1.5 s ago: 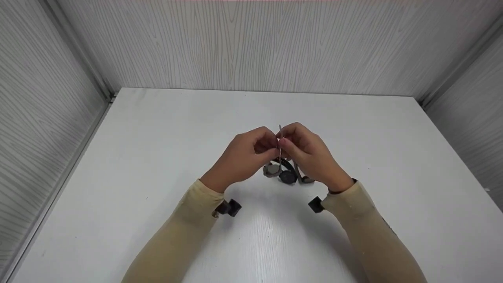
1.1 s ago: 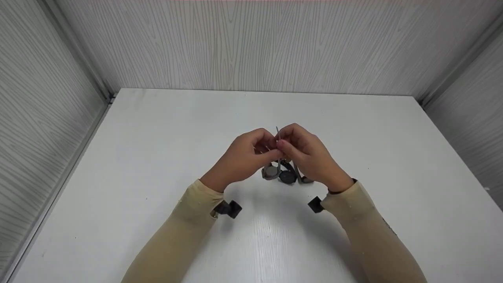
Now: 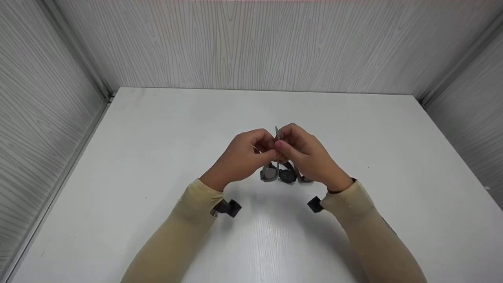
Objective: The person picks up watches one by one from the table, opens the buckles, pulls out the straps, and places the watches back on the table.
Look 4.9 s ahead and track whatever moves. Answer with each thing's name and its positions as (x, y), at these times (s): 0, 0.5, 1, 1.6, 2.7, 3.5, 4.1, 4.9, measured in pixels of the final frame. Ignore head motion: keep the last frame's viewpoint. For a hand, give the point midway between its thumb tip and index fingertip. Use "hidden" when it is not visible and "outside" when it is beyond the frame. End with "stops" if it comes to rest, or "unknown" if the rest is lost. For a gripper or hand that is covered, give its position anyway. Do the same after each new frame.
gray-strap wristwatch: (270, 172) (277, 174) (275, 173) (274, 172) (274, 163) (273, 160) (271, 157) (265, 156)
left hand: (275, 149) (274, 146) (268, 141) (274, 146) (273, 137) (270, 132) (260, 124) (250, 127)
right hand: (273, 141) (274, 139) (273, 140) (274, 139) (269, 137) (272, 132) (271, 134) (275, 130)

